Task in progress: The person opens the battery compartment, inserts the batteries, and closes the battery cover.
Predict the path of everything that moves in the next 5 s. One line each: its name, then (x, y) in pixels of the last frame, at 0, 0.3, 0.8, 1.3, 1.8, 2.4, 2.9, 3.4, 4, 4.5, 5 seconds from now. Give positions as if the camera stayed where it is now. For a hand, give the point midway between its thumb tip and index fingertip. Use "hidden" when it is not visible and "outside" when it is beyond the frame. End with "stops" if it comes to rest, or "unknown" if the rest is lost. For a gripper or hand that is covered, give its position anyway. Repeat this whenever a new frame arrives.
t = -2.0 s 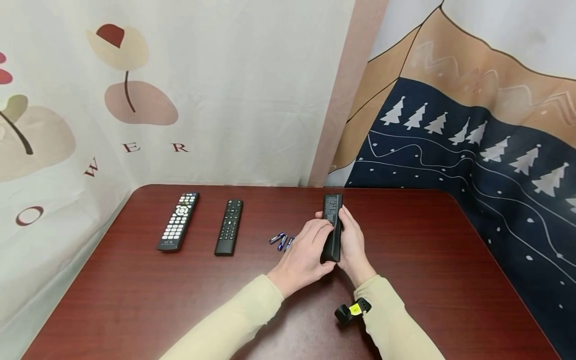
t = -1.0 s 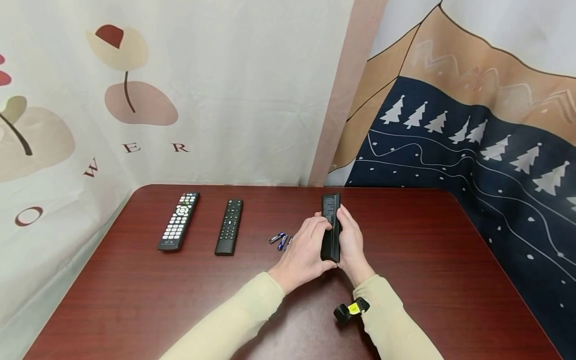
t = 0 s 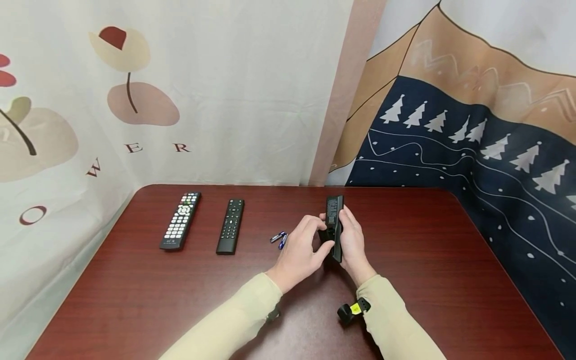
small black battery cover: (325, 237) (323, 236) (320, 236) (310, 238) (299, 239) (287, 239) (278, 238) (269, 238) (263, 239) (263, 240) hidden
left hand: (322, 236) (320, 236) (316, 235) (308, 237) (297, 237) (286, 236) (275, 235) (266, 236) (259, 238) (258, 242) (258, 242)

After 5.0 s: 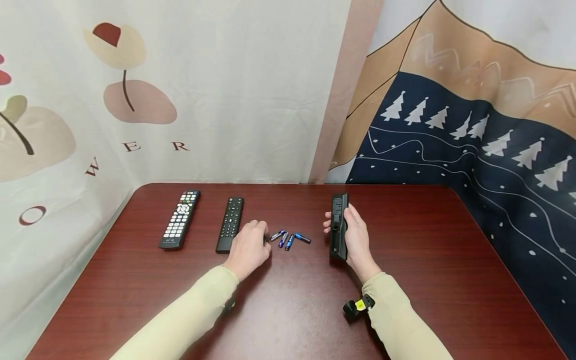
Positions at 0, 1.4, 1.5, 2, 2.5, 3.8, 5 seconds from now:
black remote with open battery compartment and rear label: (339, 228) (338, 228) (338, 228) (338, 229) (336, 229) (330, 228) (327, 230)
purple and silver battery: (277, 236) (280, 233) (280, 232) (281, 230) (283, 225) (297, 226) (312, 230)
left hand: (258, 241) (271, 234) (271, 233) (272, 228) (275, 224) (292, 227) (306, 233)
right hand: (336, 202) (334, 204) (335, 204) (334, 203) (332, 204) (326, 205) (323, 205)

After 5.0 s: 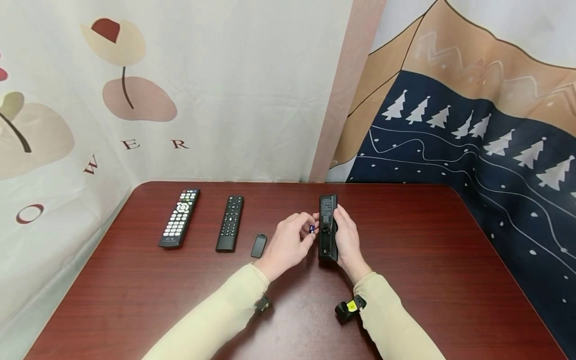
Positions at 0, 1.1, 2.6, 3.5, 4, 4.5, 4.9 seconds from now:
purple and silver battery: (312, 229) (323, 233) (326, 239) stops
left hand: (306, 232) (318, 234) (321, 246) (321, 246) (321, 246) (316, 243) (306, 239)

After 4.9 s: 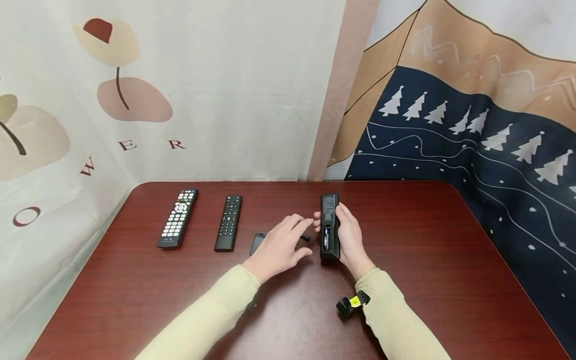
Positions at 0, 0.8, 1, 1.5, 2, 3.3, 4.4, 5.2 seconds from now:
purple and silver battery: (282, 238) (282, 238) (282, 238) (282, 238) (281, 239) (282, 239) (291, 235) (299, 235)
left hand: (305, 237) (288, 238) (286, 239) (279, 239) (277, 239) (277, 240) (286, 237) (295, 236)

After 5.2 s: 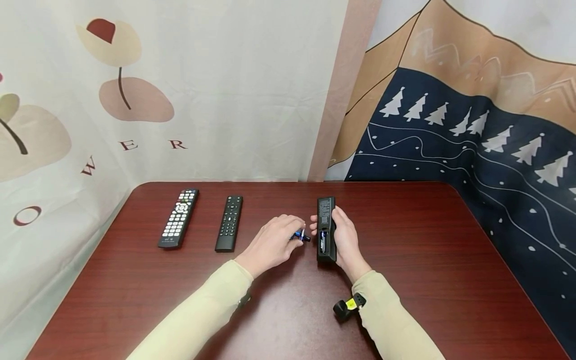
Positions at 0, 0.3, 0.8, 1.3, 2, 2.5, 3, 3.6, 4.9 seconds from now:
purple and silver battery: (301, 235) (305, 235) (311, 236) (318, 238) (322, 242) (324, 244) (324, 245) (324, 245) (319, 242)
left hand: (295, 236) (298, 238) (305, 239) (310, 241) (314, 246) (317, 248) (319, 248) (318, 247) (312, 248)

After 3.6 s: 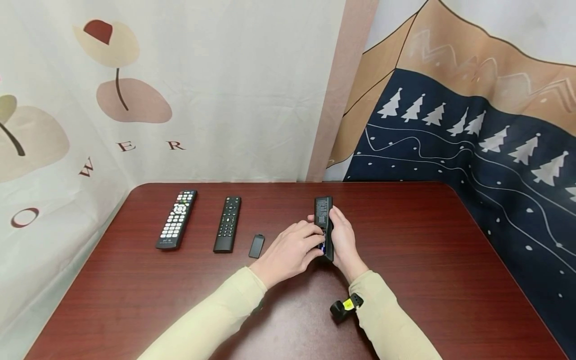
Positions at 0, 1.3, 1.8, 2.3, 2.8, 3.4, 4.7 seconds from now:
left hand: (317, 247) (310, 248) (310, 248) (305, 245) (298, 247) (285, 248) (266, 249)

